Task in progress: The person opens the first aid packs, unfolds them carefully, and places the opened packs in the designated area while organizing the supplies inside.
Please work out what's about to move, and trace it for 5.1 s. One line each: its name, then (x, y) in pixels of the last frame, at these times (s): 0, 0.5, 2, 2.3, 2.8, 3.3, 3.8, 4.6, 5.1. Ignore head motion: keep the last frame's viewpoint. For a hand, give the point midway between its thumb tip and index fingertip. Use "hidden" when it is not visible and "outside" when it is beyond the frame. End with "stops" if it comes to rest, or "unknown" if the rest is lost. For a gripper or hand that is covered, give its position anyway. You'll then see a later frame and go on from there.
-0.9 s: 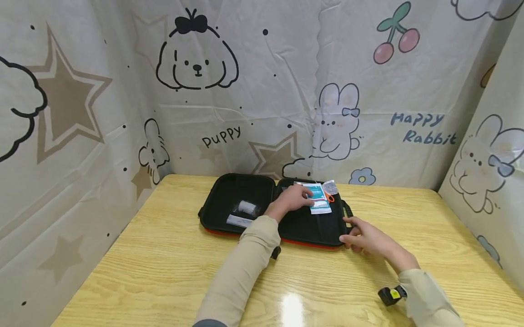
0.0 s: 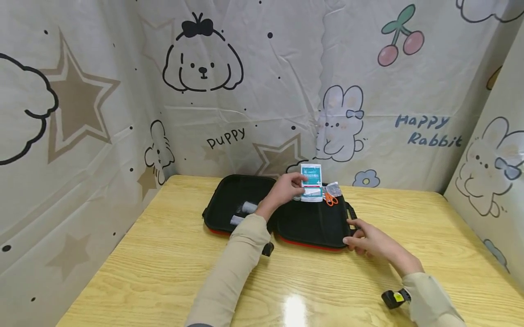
teal and white flat packet: (311, 183) (281, 172) (220, 179) (217, 187) (228, 191) (238, 197) (248, 197) (255, 200) (257, 200)
left hand: (304, 185) (277, 171) (216, 171) (213, 178) (221, 188) (229, 196) (235, 195) (242, 188) (242, 187)

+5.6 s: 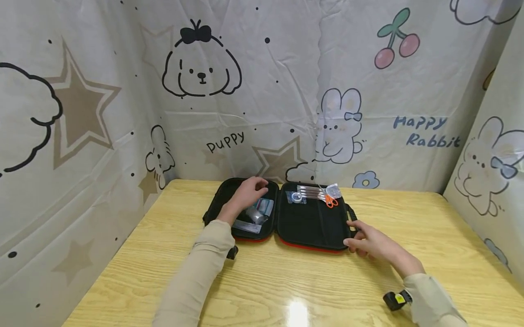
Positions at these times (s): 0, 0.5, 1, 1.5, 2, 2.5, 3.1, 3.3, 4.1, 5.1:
tape roll in clear wrapper: (296, 197) (296, 197) (296, 197) (297, 198) (296, 193) (287, 188) (269, 182) (262, 182) (231, 185) (238, 190)
left hand: (267, 186) (286, 187) (295, 188) (295, 196) (293, 191) (285, 187) (267, 181) (261, 181) (231, 185) (238, 187)

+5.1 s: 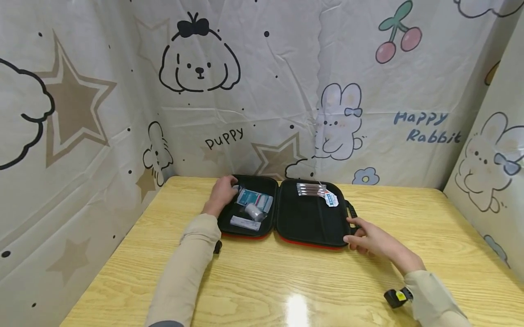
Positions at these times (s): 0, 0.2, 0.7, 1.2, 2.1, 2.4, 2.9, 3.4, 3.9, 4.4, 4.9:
tape roll in clear wrapper: (237, 188) (240, 188) (252, 187) stops
left hand: (237, 184) (236, 183) (239, 181) (241, 179) (260, 185) (272, 199) (278, 209) stops
right hand: (342, 226) (342, 226) (342, 226) (342, 226) (342, 226) (341, 226) (342, 227) (342, 220) (335, 206) (332, 199) (330, 197)

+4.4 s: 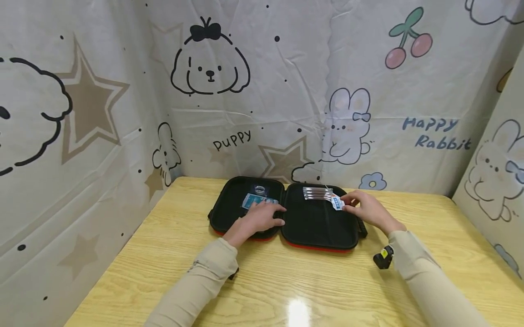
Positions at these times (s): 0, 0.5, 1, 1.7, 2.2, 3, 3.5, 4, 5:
small white wipe sachet with blue label: (337, 203) (338, 204) (337, 205) (339, 206) (339, 215) (341, 235) (332, 238) (323, 238) (310, 236)
right hand: (339, 203) (337, 201) (335, 203) (339, 201) (339, 210) (340, 227) (334, 232) (328, 224) (330, 214)

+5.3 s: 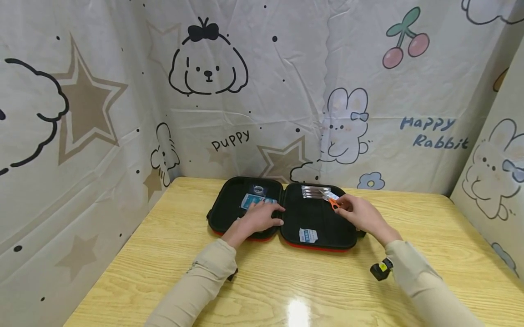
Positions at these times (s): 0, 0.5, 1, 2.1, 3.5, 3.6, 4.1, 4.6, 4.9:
orange-handled scissors: (332, 203) (333, 202) (333, 202) (333, 203) (340, 202) (341, 203) (345, 212) (346, 218) (344, 221)
right hand: (333, 206) (336, 202) (333, 200) (331, 204) (339, 204) (341, 207) (348, 214) (348, 220) (346, 221)

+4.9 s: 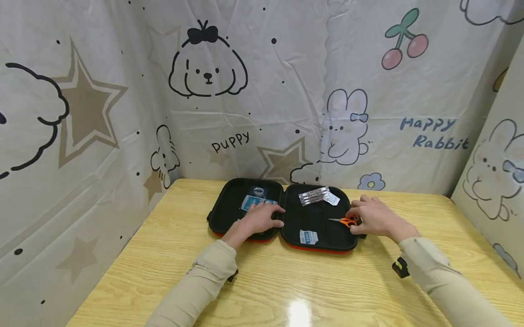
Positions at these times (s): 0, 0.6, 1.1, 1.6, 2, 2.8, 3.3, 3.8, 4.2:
orange-handled scissors: (345, 222) (329, 226) (317, 226) stops
right hand: (346, 223) (332, 226) (325, 226) (323, 226) (328, 216) (332, 198) (332, 196) (330, 194) (328, 191)

